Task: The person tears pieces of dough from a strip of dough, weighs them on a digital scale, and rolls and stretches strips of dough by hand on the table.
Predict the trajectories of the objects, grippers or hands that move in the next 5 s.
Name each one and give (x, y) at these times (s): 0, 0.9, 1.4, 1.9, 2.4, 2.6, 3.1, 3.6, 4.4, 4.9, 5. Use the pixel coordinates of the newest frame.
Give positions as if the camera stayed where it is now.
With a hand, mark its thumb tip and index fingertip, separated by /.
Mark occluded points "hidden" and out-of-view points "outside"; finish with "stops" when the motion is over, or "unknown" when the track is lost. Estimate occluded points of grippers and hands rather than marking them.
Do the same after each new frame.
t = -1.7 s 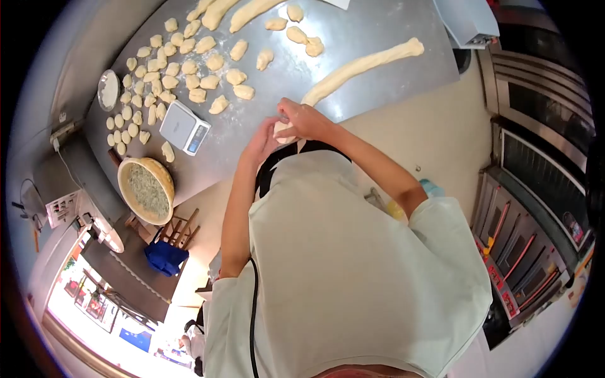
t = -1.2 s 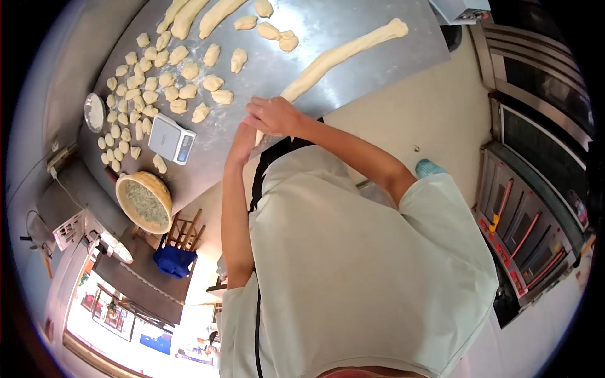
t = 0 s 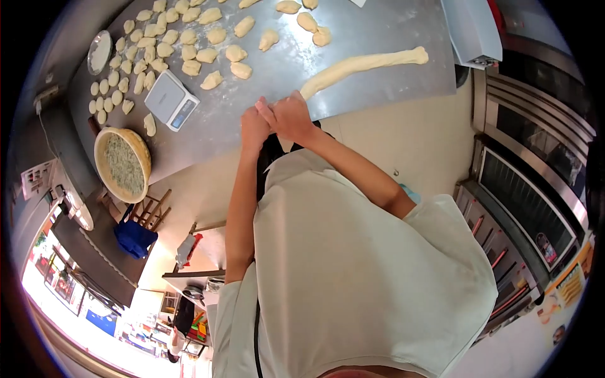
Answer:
long dough strip: (348, 65) (327, 72) (315, 79) (323, 76) (323, 76) (323, 76) (323, 76) (336, 70) (351, 66) (360, 64) (360, 65)
small dough piece: hidden hidden (142, 122) (142, 122) (142, 122) (152, 111) (126, 112) (138, 101) stops
left hand: (262, 99)/(267, 115) (166, 100)/(153, 88) (161, 116)/(134, 110) (150, 135)/(137, 129) (148, 106)/(141, 98) (161, 100)/(154, 91) (110, 118)/(120, 102) (233, 116)/(227, 101) (278, 99)/(288, 115) (285, 83)/(286, 104) (285, 84)/(283, 104)
right hand: (263, 110)/(278, 118) (261, 125)/(271, 119) (259, 126)/(266, 123) (292, 121)/(298, 120) (308, 124)/(314, 125) (311, 131)/(317, 132) (309, 130)/(314, 129) (287, 95)/(279, 88) (282, 91)/(290, 100) (289, 88)/(293, 97) (284, 93)/(289, 100)

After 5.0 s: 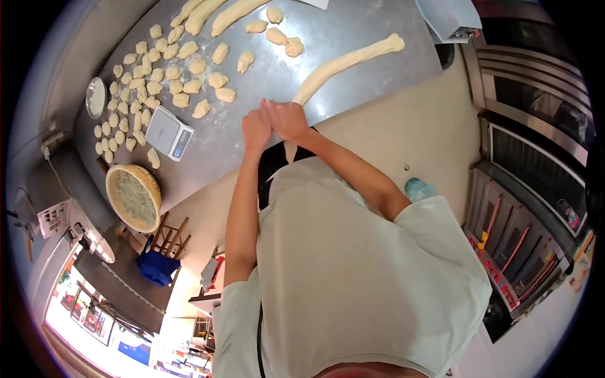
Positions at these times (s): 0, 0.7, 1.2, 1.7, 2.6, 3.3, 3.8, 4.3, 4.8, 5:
small dough piece: hidden (203, 137) (229, 137) (160, 131) (158, 136) (154, 150) (157, 129) stops
left hand: (264, 100)/(268, 119) (186, 133)/(197, 131) (211, 125)/(221, 129) (157, 129)/(152, 126) (144, 135)/(141, 131) (148, 156)/(139, 152) (149, 140)/(144, 135) (195, 169)/(192, 164) (221, 142)/(218, 133) (256, 116)/(256, 109)
right hand: (265, 108)/(272, 114) (255, 109)/(264, 103) (209, 127)/(224, 127) (254, 119)/(263, 119) (243, 140)/(251, 137) (231, 150)/(238, 148) (242, 148)/(250, 146) (266, 117)/(269, 103) (262, 116)/(265, 109) (260, 123)/(264, 111)

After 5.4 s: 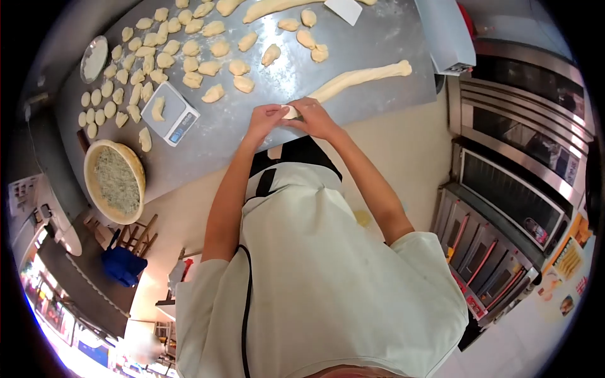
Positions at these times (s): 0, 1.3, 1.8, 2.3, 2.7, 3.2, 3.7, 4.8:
long dough strip: (348, 78) (360, 75) (341, 80) (335, 83) stops
left hand: (287, 109)/(287, 111) (296, 116)/(298, 117) (151, 114)/(142, 112) (157, 111)/(154, 106) (161, 110)/(153, 105) (152, 115)/(151, 116) (153, 125)/(138, 119) (130, 134)/(119, 128)
right hand: (286, 119)/(289, 104) (308, 73)/(304, 79) (285, 114)/(294, 112) (279, 128)/(288, 130) (282, 130)/(290, 132) (291, 130)/(298, 132) (295, 125)/(299, 129) (325, 119)/(327, 122)

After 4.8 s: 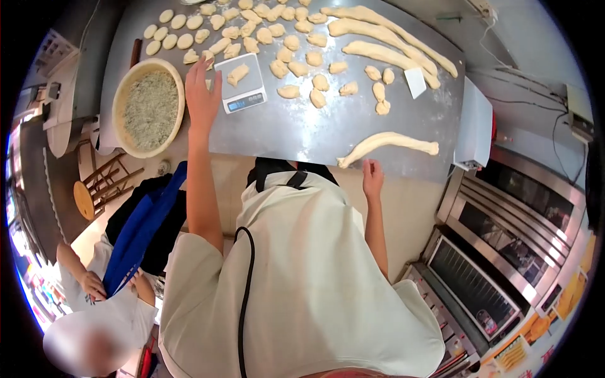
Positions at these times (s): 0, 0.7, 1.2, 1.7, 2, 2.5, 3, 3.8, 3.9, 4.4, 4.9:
long dough strip: (388, 138) (394, 138) (400, 139) (399, 140) stops
left hand: (218, 73)/(212, 60) (266, 100)/(265, 89) (342, 146)/(342, 141) (332, 143)/(330, 140) (254, 81)/(255, 80) (245, 79)/(236, 73) (247, 81)/(237, 70) (248, 72)/(245, 69) (248, 72)/(245, 71) (244, 69)/(241, 69) (242, 85)/(236, 68)
right hand: (367, 161)/(366, 164) (346, 168)/(349, 154) (349, 147)/(350, 144) (351, 143)/(351, 150) (354, 140)/(351, 145) (353, 145)/(351, 153) (350, 148)/(348, 151) (353, 151)/(356, 155) (353, 149)/(358, 154) (353, 145)/(357, 151) (352, 151)/(352, 156)

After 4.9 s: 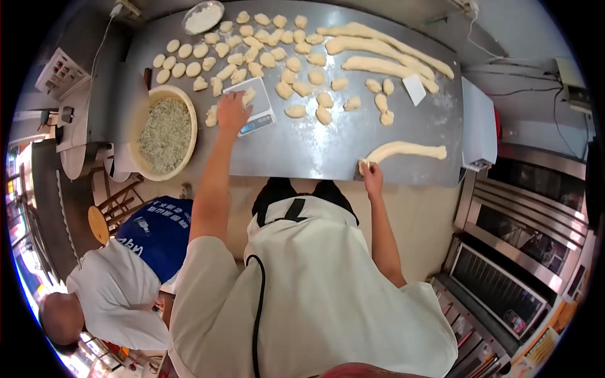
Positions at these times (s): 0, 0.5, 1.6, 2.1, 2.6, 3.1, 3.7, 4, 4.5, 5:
small dough piece: (248, 96) (247, 98) (247, 96) (235, 100) (309, 127) (324, 136) (333, 71) (336, 66) (343, 61) (337, 58)
left hand: (251, 107)/(244, 92) (235, 115)/(219, 104) (248, 97)/(243, 86) (231, 97)/(235, 95) (307, 112)/(314, 119) (316, 115)/(331, 124) (291, 157)/(297, 160) (311, 162)/(315, 166) (315, 162)/(319, 164) (305, 167)/(309, 168)
right hand: (362, 162)/(363, 168) (359, 162)/(363, 163) (371, 176)/(373, 178) (366, 181)/(365, 184) (325, 148)/(337, 131) (323, 143)/(329, 128) (336, 68)/(340, 63) (338, 63)/(337, 61) (335, 61)/(338, 60) (332, 60)/(336, 56)

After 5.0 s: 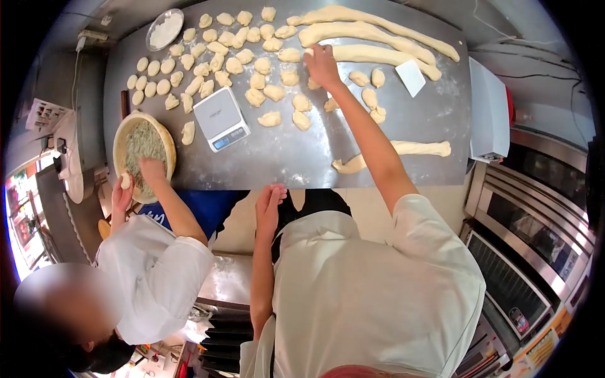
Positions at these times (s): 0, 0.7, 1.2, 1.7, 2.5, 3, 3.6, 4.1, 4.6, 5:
left hand: (276, 188)/(282, 186) (276, 190)/(280, 189) (283, 190)/(286, 188) (262, 183)/(276, 175) (343, 151)/(329, 133) (345, 163)/(345, 160) (341, 164)/(338, 156) (345, 166)/(340, 161) (331, 161)/(331, 155) (349, 172)/(345, 158)
right hand: (304, 56)/(310, 50) (308, 69)/(307, 64) (303, 65)/(302, 59) (313, 61)/(316, 55) (393, 130)/(358, 115) (379, 157)/(362, 142) (356, 173)/(357, 159) (360, 157)/(361, 156) (346, 165)/(351, 159) (348, 170)/(352, 163)

